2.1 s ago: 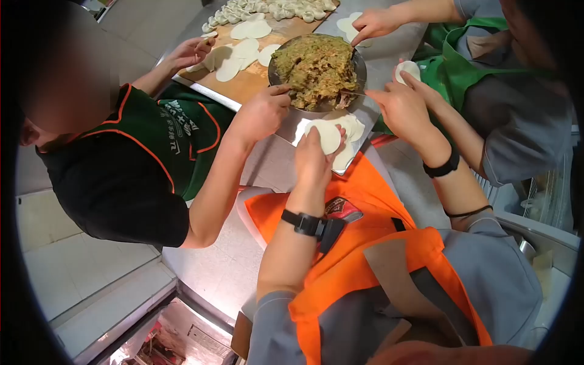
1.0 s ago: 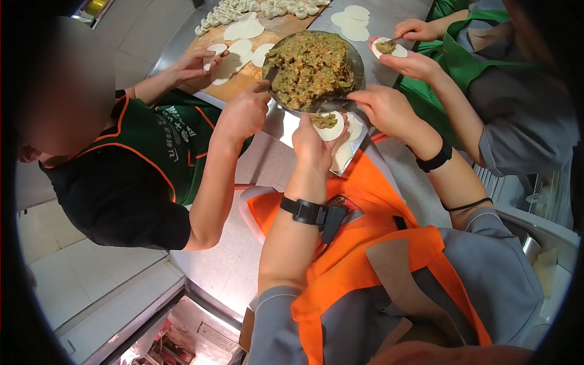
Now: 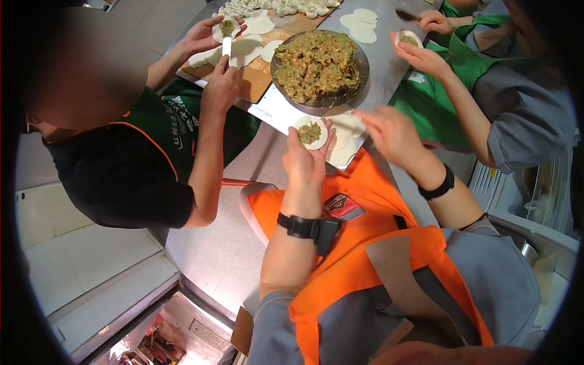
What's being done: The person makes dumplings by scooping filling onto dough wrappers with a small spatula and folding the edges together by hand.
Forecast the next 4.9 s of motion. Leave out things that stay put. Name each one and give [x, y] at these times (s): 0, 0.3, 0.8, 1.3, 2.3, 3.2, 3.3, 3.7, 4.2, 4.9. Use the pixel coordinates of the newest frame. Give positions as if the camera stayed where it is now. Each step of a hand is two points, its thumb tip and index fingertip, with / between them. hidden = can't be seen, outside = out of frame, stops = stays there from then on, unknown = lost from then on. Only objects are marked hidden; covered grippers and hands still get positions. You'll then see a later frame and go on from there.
small metal spatula: [343, 111] [338, 113] [342, 133] [369, 113] [364, 193] [377, 112] [374, 96] outside outside [355, 107]
round dumpling wrapper: [311, 133] [334, 120] [333, 149] [331, 163] [363, 220] [359, 143] [357, 133] [309, 7] [312, 10] hidden
left hand: [292, 126]/[311, 118] [312, 108]/[329, 105] [319, 136]/[339, 130] [354, 165]/[342, 144] [359, 201]/[369, 192] [344, 145]/[341, 145] [342, 133]/[340, 132] [323, 121]/[322, 116] [330, 129]/[323, 113] [334, 126]/[333, 123]
right hand: [368, 124]/[358, 115] [370, 122]/[360, 116] [353, 142]/[351, 135] [354, 147]/[349, 141] [359, 202]/[346, 185] [368, 131]/[365, 134] [364, 124]/[361, 127] [311, 4]/[313, 4] [306, 2]/[314, 3] [360, 125]/[354, 124]

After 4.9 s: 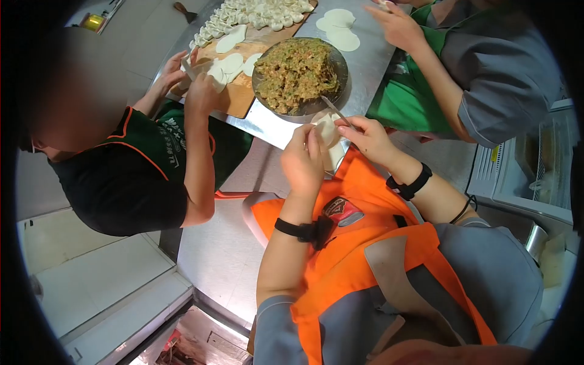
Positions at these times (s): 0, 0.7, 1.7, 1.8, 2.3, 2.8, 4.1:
small metal spatula: [335, 110] [346, 85] [291, 115] [284, 122] [291, 127] [310, 141] hidden
round dumpling wrapper: [329, 130] [334, 111] [288, 126] [287, 126] [290, 129] [278, 143] [324, 194]
left hand: [315, 133]/[313, 129] [303, 136]/[300, 131] [267, 105]/[283, 104] [266, 107]/[284, 107] [269, 120]/[285, 116] [260, 139]/[277, 125] [312, 186]/[337, 176]
right hand: [341, 128]/[336, 127] [344, 107]/[345, 111] [311, 126]/[299, 117] [310, 135]/[298, 126] [314, 133]/[305, 126] [330, 153]/[327, 150] [327, 179]/[328, 172]

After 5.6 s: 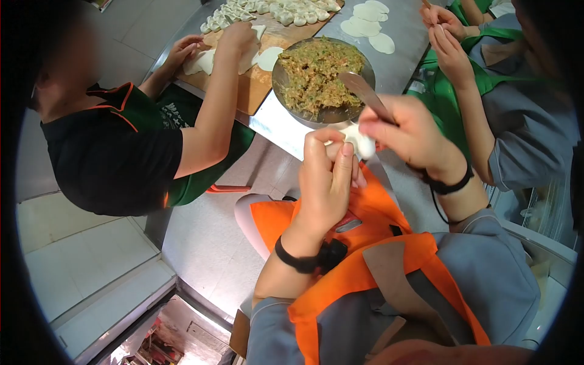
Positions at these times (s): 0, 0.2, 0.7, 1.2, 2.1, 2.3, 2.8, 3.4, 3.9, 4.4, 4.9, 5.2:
small metal spatula: [368, 97] [341, 8] [354, 57] [365, 116] [323, 128] [320, 130] [319, 144] [326, 148] [339, 182] [384, 134] [403, 192] [393, 192]
round dumpling wrapper: [359, 141] [337, 31] [319, 17] hidden hidden hidden hidden hidden hidden hidden hidden hidden
round dumpling wrapper: hidden hidden hidden [353, 163] [312, 132] [307, 132] [306, 141] [316, 155] [329, 157] [349, 183] [364, 211] [382, 243]
left hand: [345, 145]/[344, 144] [325, 143]/[320, 143] [324, 155]/[319, 145] [346, 158]/[347, 152] [294, 111]/[307, 109] [290, 115]/[304, 111] [288, 130]/[304, 125] [294, 143]/[321, 136] [305, 148]/[328, 139] [362, 184]/[358, 167] [369, 205]/[374, 180] [377, 226]/[402, 221]
right hand: [367, 127]/[364, 125] [344, 24]/[343, 24] [315, 13]/[318, 14] [365, 147]/[363, 151] [339, 137]/[329, 127] [344, 139]/[335, 127] [346, 158]/[336, 147] [367, 158]/[355, 147] [360, 169]/[358, 165] [369, 168]/[366, 161] [377, 196]/[380, 191] [382, 230]/[378, 204]

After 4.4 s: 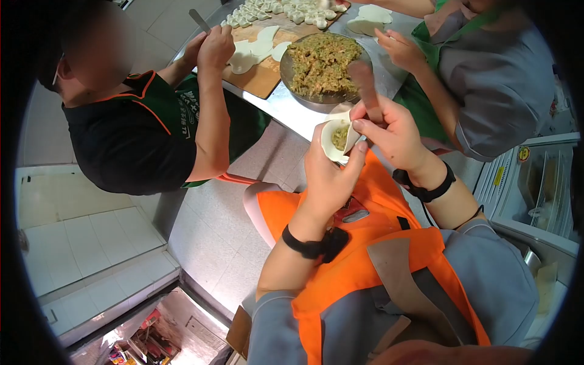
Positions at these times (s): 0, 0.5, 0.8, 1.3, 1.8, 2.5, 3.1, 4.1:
small metal spatula: [368, 93] [386, 137] [375, 134] [355, 129] [378, 93] outside hidden [374, 89]
round dumpling wrapper: [339, 139] [349, 153] [366, 178] [363, 178] [357, 133] [302, 9] hidden hidden
left hand: [351, 139]/[347, 125] [351, 143]/[355, 121] [356, 154]/[385, 159] [348, 164]/[369, 146] [347, 138]/[344, 136] [315, 128]/[318, 124] [317, 120]/[314, 115] [351, 122]/[351, 120]
right hand: [356, 124]/[354, 119] [362, 141]/[364, 137] [363, 162]/[359, 139] [369, 156]/[365, 149] [367, 120]/[365, 121] [302, 4]/[305, 4] [302, 7]/[307, 7] [366, 111]/[360, 113]

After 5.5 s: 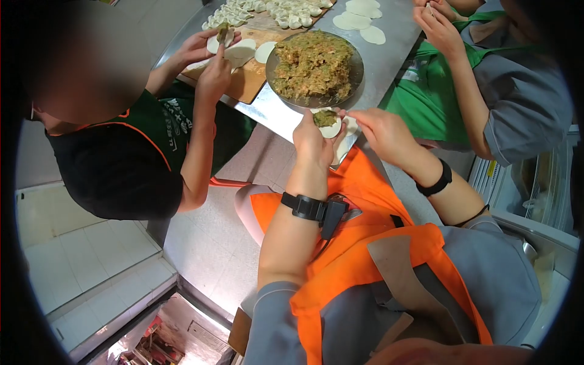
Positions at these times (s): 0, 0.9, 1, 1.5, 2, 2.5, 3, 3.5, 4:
small metal spatula: [336, 113] [350, 95] [354, 93] [361, 133] [358, 106] [399, 120] [360, 177] [373, 137] [360, 99]
round dumpling wrapper: [325, 122] [312, 122] [309, 123] [318, 125] [341, 142] [353, 166] [377, 218] [354, 200] [345, 147]
left hand: [309, 111]/[324, 106] [289, 120]/[307, 104] [289, 119]/[308, 104] [296, 117]/[320, 106] [348, 142]/[347, 125] [361, 160]/[359, 135] [370, 195]/[395, 201] [336, 176]/[357, 143] [331, 152]/[326, 149]
right hand: [361, 124]/[351, 115] [375, 114]/[368, 103] [378, 108]/[371, 99] [361, 134]/[357, 129] [361, 128]/[356, 122] [369, 149]/[371, 144] [373, 204]/[367, 180] [371, 176]/[361, 176] [353, 132]/[351, 137]

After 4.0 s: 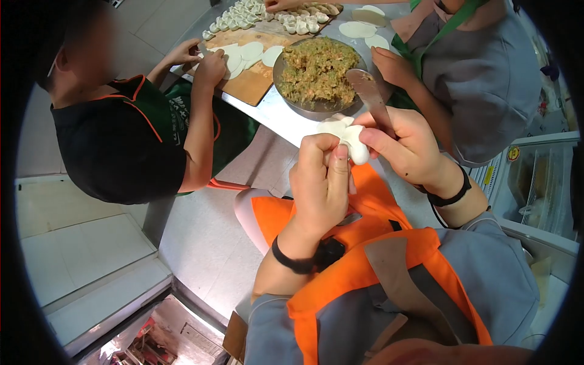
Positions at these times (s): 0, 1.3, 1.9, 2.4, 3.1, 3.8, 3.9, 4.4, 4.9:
small metal spatula: [370, 101] outside [370, 95] [361, 101] [333, 123] [348, 102] [352, 103] [341, 113] [343, 106]
round dumpling wrapper: hidden hidden [351, 142] [350, 151] [320, 124] [320, 126] [317, 122] [322, 121] [341, 133]
left hand: [342, 149]/[337, 147] [324, 128]/[322, 127] [336, 140]/[334, 138] [346, 140]/[355, 133] [300, 115]/[320, 109] [303, 111]/[323, 114] [300, 112]/[319, 110] [303, 113]/[322, 104] [328, 126]/[347, 123]
right hand: [363, 131]/[361, 136] outside/[310, 0] [361, 127]/[361, 124] [373, 112]/[366, 106] [363, 138]/[349, 129] [374, 112]/[367, 103] [373, 116]/[365, 105] [357, 129]/[352, 118] [357, 124]/[357, 118]

